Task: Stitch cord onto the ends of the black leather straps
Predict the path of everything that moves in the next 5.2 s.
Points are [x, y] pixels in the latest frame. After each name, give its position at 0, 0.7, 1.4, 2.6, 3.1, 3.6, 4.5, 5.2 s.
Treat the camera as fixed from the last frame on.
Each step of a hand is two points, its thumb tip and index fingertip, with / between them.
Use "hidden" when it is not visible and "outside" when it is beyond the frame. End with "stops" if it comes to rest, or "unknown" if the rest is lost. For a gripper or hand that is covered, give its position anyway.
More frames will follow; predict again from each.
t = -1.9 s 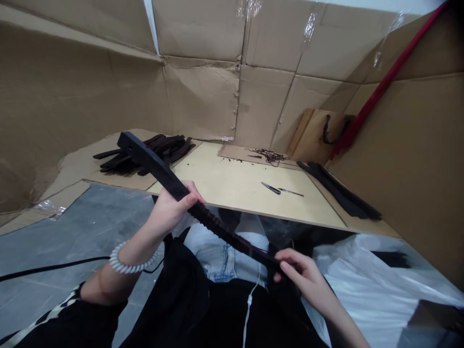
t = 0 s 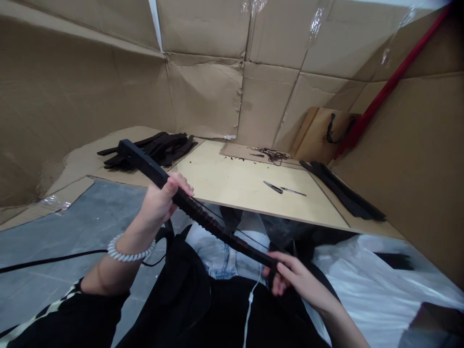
long black strap: [215, 229] [224, 216] [225, 226] [222, 234] [212, 238] [219, 223] [220, 231] [224, 209]
dark brown cord: [218, 231] [230, 220] [248, 244] [241, 248] [230, 251] [244, 237] [241, 248] [247, 220]
left hand: [174, 179]/[189, 194] [168, 188]/[190, 173] [234, 247]/[244, 228] [217, 222]/[217, 222] [207, 217]/[207, 224] [208, 210]/[213, 207] [207, 199]/[207, 210] [211, 193]/[199, 205]
right hand: [274, 262]/[266, 269] [290, 266]/[272, 286] [288, 275]/[275, 306] [280, 259]/[267, 298] [280, 254]/[271, 283] [278, 254]/[271, 272] [271, 259]/[260, 291] [281, 254]/[288, 252]

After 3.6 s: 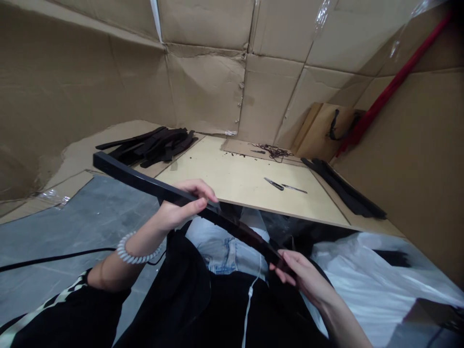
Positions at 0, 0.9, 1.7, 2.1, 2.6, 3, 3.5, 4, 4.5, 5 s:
long black strap: [220, 218] [220, 227] [225, 205] [220, 226] [225, 208] [216, 213] [212, 217] [216, 213] stops
dark brown cord: [245, 233] [242, 244] [248, 216] [242, 242] [247, 219] [242, 229] [232, 232] [239, 229] [235, 228] [235, 225]
left hand: [208, 205]/[214, 203] [208, 194]/[208, 206] [211, 189]/[199, 200] [191, 194]/[193, 203] [203, 186]/[200, 197] [183, 184]/[189, 195] [184, 184]/[191, 194] [172, 181]/[181, 196] [183, 181]/[189, 190] [166, 184]/[180, 192]
right hand: [278, 250]/[271, 268] [271, 255]/[259, 286] [281, 250]/[288, 248] [280, 257]/[283, 263] [280, 250]/[288, 257] [279, 254]/[278, 274] [276, 257]/[270, 272] [278, 256]/[269, 271] [275, 252]/[273, 263] [283, 257]/[274, 267]

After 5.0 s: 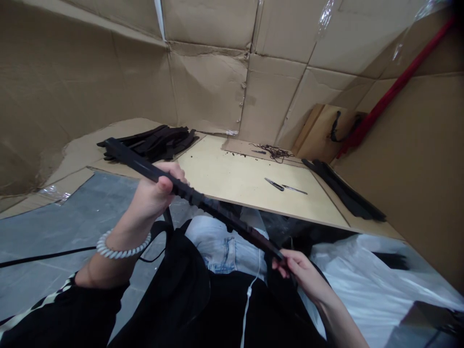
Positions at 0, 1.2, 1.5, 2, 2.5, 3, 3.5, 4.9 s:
long black strap: [215, 211] [212, 225] [211, 229] [217, 207] [209, 230] [221, 206] [210, 229] [212, 220]
dark brown cord: [236, 224] [223, 234] [222, 237] [234, 219] [220, 239] [236, 217] [221, 238] [242, 247]
left hand: [167, 182]/[181, 190] [172, 166]/[178, 181] [169, 166]/[177, 179] [158, 178]/[168, 186] [162, 167]/[174, 181] [171, 170]/[175, 173] [159, 178]/[171, 182] [221, 245]/[231, 221]
right hand: [283, 258]/[274, 267] [277, 256]/[284, 258] [278, 252]/[275, 269] [275, 255]/[273, 266] [276, 253]/[271, 268] [275, 265]/[274, 273] [274, 264]/[278, 261] [279, 263]/[279, 269]

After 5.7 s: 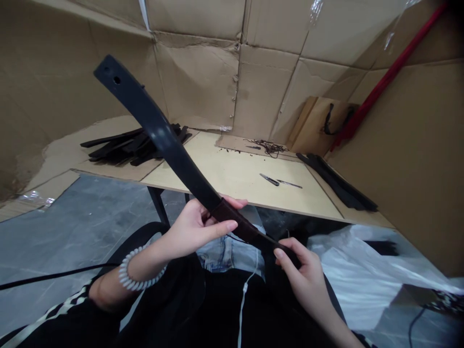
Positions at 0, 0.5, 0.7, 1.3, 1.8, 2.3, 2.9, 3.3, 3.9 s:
dark brown cord: [235, 221] [233, 219] [233, 219] [233, 217] [232, 215] [227, 216] [230, 217] [230, 222] [229, 222]
left hand: [239, 226]/[240, 208] [243, 215]/[220, 198] [247, 228]/[230, 194] [251, 228]/[230, 199] [250, 224]/[228, 200] [243, 216]/[225, 197] [234, 212]/[218, 185] [231, 203]/[206, 184] [228, 201]/[201, 182]

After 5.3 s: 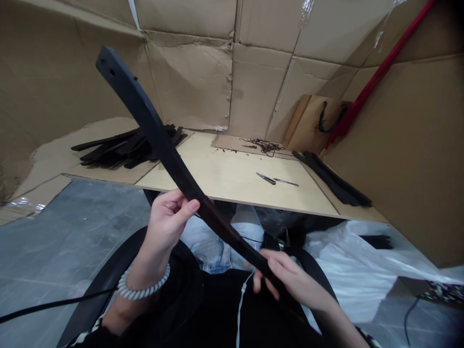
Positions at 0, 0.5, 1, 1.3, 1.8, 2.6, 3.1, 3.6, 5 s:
long black strap: [202, 205] [190, 221] [186, 228] [192, 212] [194, 217] [209, 211] [206, 220] [221, 210] [225, 215]
dark brown cord: [219, 224] [212, 235] [203, 238] [210, 221] [211, 227] [214, 214] [207, 221] [219, 208] [225, 215]
left hand: [201, 201]/[199, 200] [174, 200]/[190, 207] [148, 182]/[172, 207] [160, 177]/[160, 189] [166, 172]/[168, 186] [167, 162]/[176, 176] [177, 160]/[185, 163] [181, 148]/[191, 168] [181, 149]/[185, 167]
right hand: [264, 257]/[252, 274] [261, 259]/[251, 283] [260, 249]/[252, 272] [256, 255]/[254, 263] [257, 253]/[258, 255] [254, 254]/[255, 260] [261, 267]/[256, 273] [254, 255]/[246, 269] [257, 243]/[247, 270]

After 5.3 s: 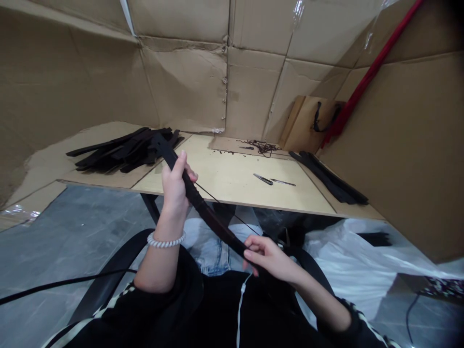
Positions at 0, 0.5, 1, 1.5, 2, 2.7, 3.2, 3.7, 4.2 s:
long black strap: [212, 220] [222, 212] [213, 222] [221, 210] [223, 210] [224, 207] [216, 207] [213, 212] [203, 215]
dark brown cord: [214, 223] [224, 214] [215, 225] [223, 212] [226, 212] [237, 221] [233, 222] [232, 226] [226, 235]
left hand: [183, 151]/[184, 168] [170, 150]/[177, 170] [179, 151]/[180, 162] [165, 147]/[174, 168] [160, 151]/[174, 160] [197, 194]/[198, 179] [210, 212]/[214, 196] [207, 211]/[213, 201] [196, 230]/[208, 204]
right hand: [244, 247]/[244, 262] [253, 245]/[247, 263] [250, 249]/[250, 266] [253, 242]/[247, 257] [261, 244]/[247, 265] [269, 252]/[259, 285] [269, 256]/[259, 288] [267, 253]/[257, 256] [268, 262]/[265, 254]

